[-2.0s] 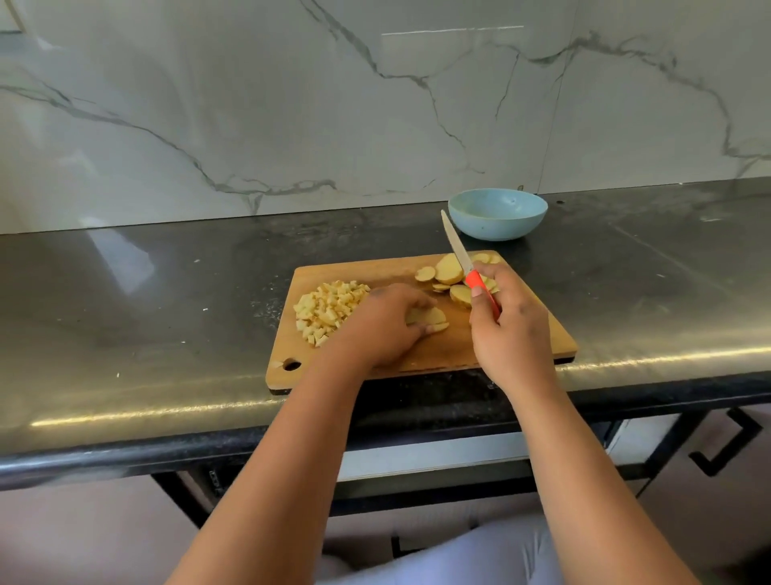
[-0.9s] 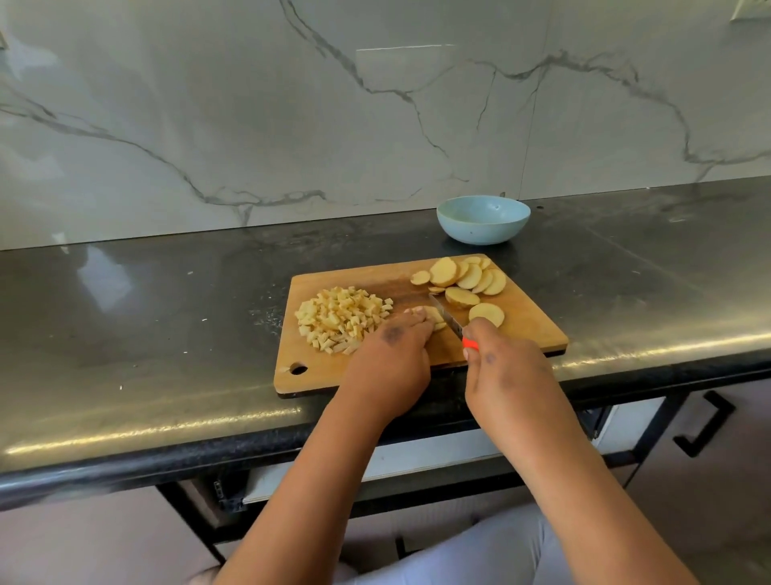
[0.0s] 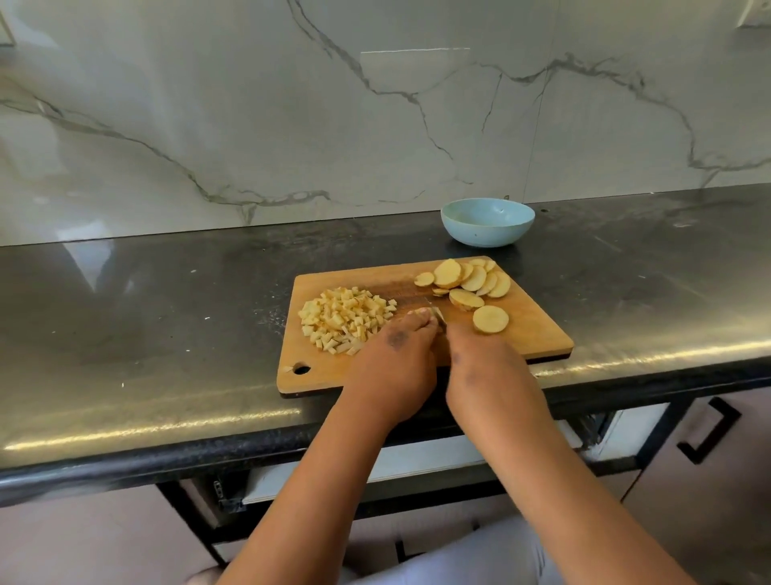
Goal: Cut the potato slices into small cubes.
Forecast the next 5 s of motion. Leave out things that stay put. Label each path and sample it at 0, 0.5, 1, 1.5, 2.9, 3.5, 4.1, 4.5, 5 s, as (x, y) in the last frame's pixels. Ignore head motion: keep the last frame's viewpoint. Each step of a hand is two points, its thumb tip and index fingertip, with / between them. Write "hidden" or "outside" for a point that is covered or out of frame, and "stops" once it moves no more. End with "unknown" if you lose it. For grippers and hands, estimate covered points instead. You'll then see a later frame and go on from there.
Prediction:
red-handled knife: (443, 323) (472, 349) (467, 358) (466, 335) (427, 329) (521, 321) (464, 273) (470, 270) (493, 257)
left hand: (429, 339)/(438, 312) (423, 344)/(428, 312) (423, 341)/(427, 315) (437, 322)/(417, 293) (422, 346)/(420, 332) (434, 325)/(424, 297) (413, 298)/(408, 284) (378, 264)/(375, 269) (461, 286)/(439, 246)
right hand: (455, 340)/(443, 337) (485, 362)/(477, 359) (481, 373)/(472, 380) (474, 351)/(469, 351) (445, 347)/(432, 344) (543, 323)/(524, 322) (484, 281)/(470, 274) (488, 281)/(473, 274) (509, 272)/(495, 262)

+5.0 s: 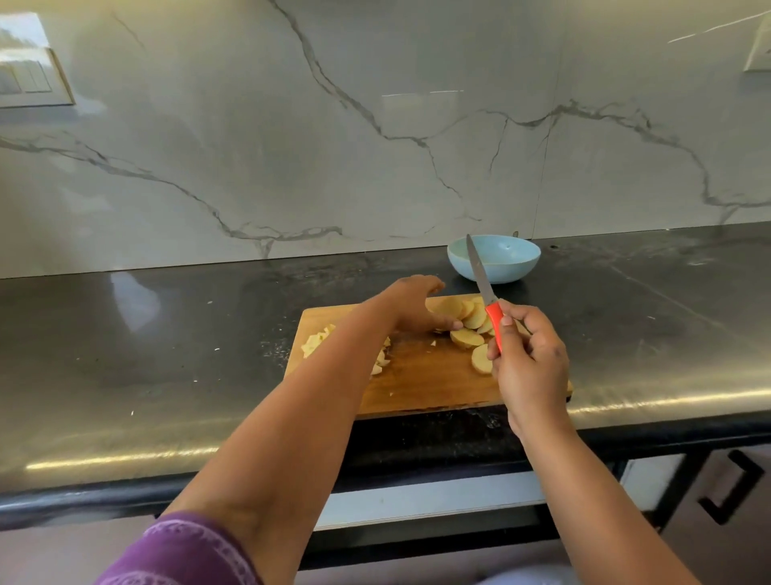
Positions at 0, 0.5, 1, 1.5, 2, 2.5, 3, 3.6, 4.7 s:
red-handled knife: (489, 298) (489, 297) (485, 325) (475, 377) (466, 378) (482, 383) (448, 368) (463, 395) (449, 390)
potato slice: (452, 310) (437, 283) (438, 361) (438, 359) (436, 361) (435, 364) (436, 366) (437, 366) (441, 370)
left hand: (462, 323)/(443, 283) (447, 300)/(442, 268) (434, 358)/(435, 337) (436, 365)/(439, 350) (416, 368)/(434, 348) (419, 367)/(434, 347) (417, 371)/(435, 354) (407, 368)/(427, 360) (403, 371)/(422, 372)
right hand: (504, 313)/(491, 302) (505, 315)/(494, 301) (491, 343)/(485, 320) (493, 396)/(482, 390) (493, 391)/(477, 392) (502, 400)/(492, 389) (474, 392)/(461, 393) (485, 407)/(474, 417) (464, 400)/(451, 401)

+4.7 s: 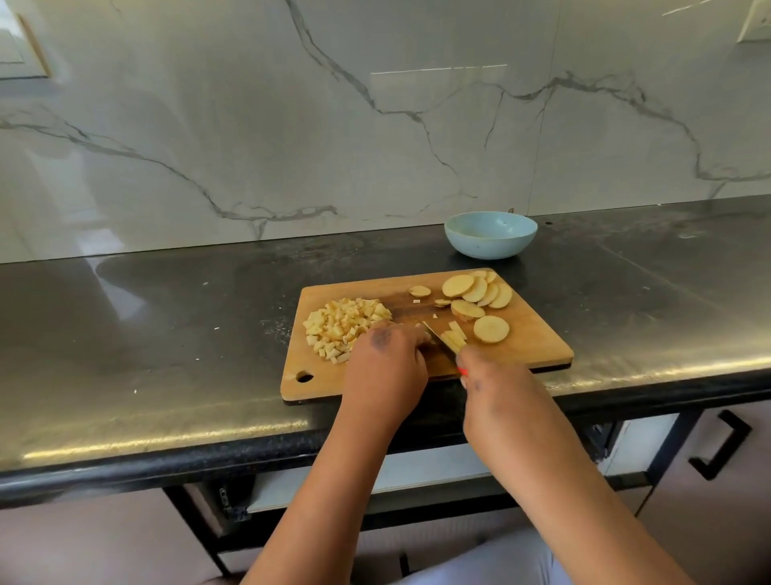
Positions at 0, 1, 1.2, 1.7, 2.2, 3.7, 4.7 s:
red-handled knife: (454, 358) (487, 295) (490, 292) (495, 288) (499, 289) (502, 288) (485, 352)
potato slice: (447, 338) (451, 343) (458, 345) (456, 335) (461, 331) hidden (433, 328)
left hand: (406, 342)/(425, 343) (477, 361)/(440, 318) (497, 377)/(444, 302) (484, 348)/(460, 299) (471, 340)/(468, 330) (465, 317)/(453, 313) (437, 335)/(433, 294)
right hand: (468, 367)/(456, 368) (500, 303)/(493, 300) (500, 301)/(494, 297) (502, 303)/(497, 298) (505, 304)/(499, 295) (509, 306)/(507, 297) (496, 358)/(490, 353)

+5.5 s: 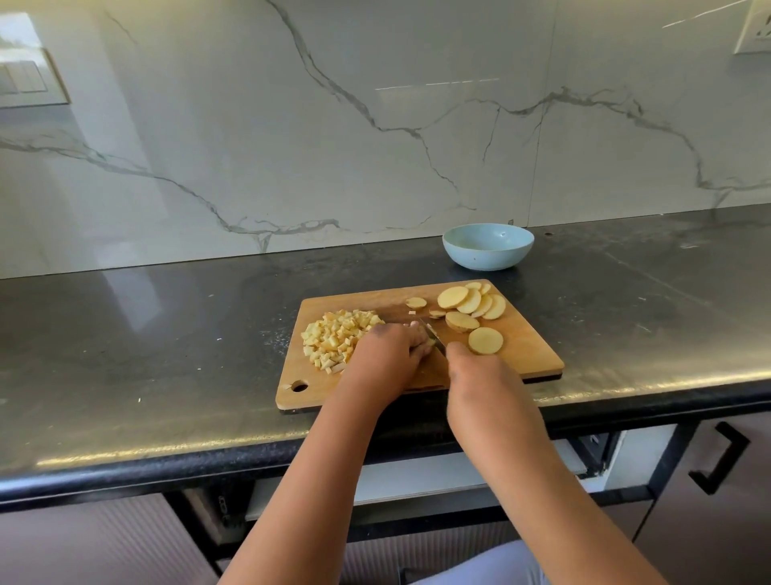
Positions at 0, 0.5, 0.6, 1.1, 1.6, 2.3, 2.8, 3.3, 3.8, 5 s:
red-handled knife: (442, 347) (476, 356) (459, 360) (456, 373) (453, 365) (472, 362) (424, 351) (462, 368) (432, 361) (442, 340)
left hand: (426, 334)/(419, 344) (428, 345)/(419, 327) (424, 345)/(412, 360) (423, 341)/(417, 347) (415, 341)/(411, 349) (417, 341)/(413, 349) (405, 338)/(412, 348) (409, 339)/(411, 350) (385, 352)/(409, 350) (440, 337)/(431, 313)
right hand: (466, 359)/(455, 366) (485, 370)/(482, 369) (468, 372)/(466, 373) (472, 385)/(467, 392) (462, 378)/(459, 378) (485, 375)/(476, 372) (446, 361)/(432, 365) (471, 379)/(466, 382) (445, 371)/(436, 371) (460, 340)/(447, 338)

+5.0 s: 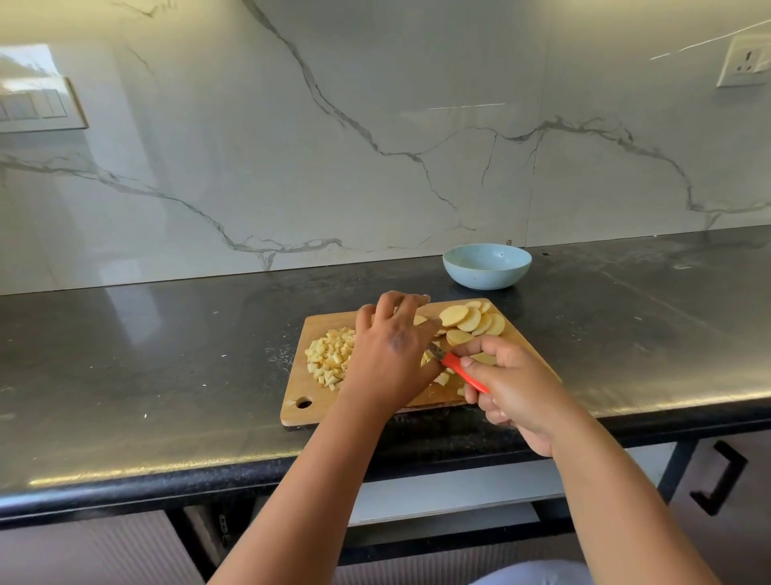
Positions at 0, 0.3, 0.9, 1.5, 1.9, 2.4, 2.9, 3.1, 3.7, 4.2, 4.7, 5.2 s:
red-handled knife: (443, 357) (458, 360) (483, 314) (483, 316) (482, 318) (479, 318) (479, 317) (476, 320) (473, 365) (473, 379) (492, 395) (457, 378)
potato slice: (434, 363) (434, 363) (459, 364) hidden hidden hidden hidden hidden hidden hidden hidden hidden
small potato slice: (419, 320) (419, 320) (419, 320) (419, 320) (419, 320) (418, 322) (419, 321) (425, 311) (433, 362) stops
left hand: (442, 355)/(432, 331) (405, 325)/(410, 317) (471, 365)/(457, 348) (403, 328)/(396, 323) (368, 304)/(377, 303) (409, 323)/(419, 312) (419, 315)/(419, 311) (426, 313)/(425, 303) (408, 358)/(426, 357) (407, 364)/(432, 362) (411, 366)/(431, 361) (407, 370)/(422, 375)
right hand: (461, 357)/(449, 355) (477, 359)/(466, 354) (494, 326)/(486, 319) (493, 328)/(486, 321) (489, 329)/(484, 321) (488, 330)/(482, 324) (488, 330)/(483, 324) (487, 333)/(481, 326) (486, 366)/(477, 366) (498, 386)/(490, 392) (522, 403)/(505, 403) (486, 397)/(468, 395)

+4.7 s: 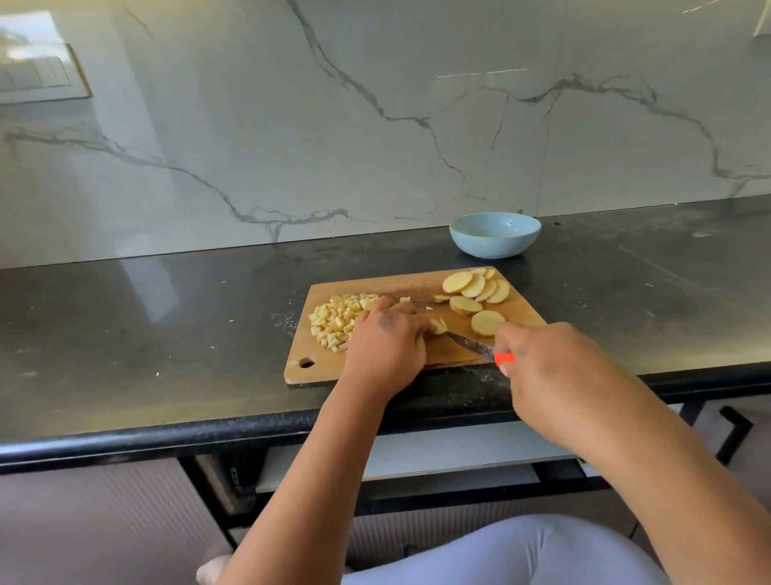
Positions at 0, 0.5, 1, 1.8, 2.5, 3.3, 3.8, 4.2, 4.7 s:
red-handled knife: (489, 353) (456, 339) (473, 351) (487, 329) (495, 322) (458, 333) (476, 332) (473, 343) (518, 320)
left hand: (412, 329)/(432, 325) (407, 332)/(423, 338) (409, 331)/(427, 333) (447, 332)/(428, 316) (438, 328)/(455, 314) (432, 318)/(431, 317) (429, 320)/(424, 316) (429, 321)/(427, 320) (447, 322)/(430, 307)
right hand: (520, 361)/(502, 360) (485, 357)/(466, 355) (498, 359)/(484, 355) (495, 328)/(495, 325) (505, 321)/(503, 318) (491, 355)/(471, 350) (492, 342)/(485, 333) (493, 351)/(483, 351) (532, 316)/(532, 321)

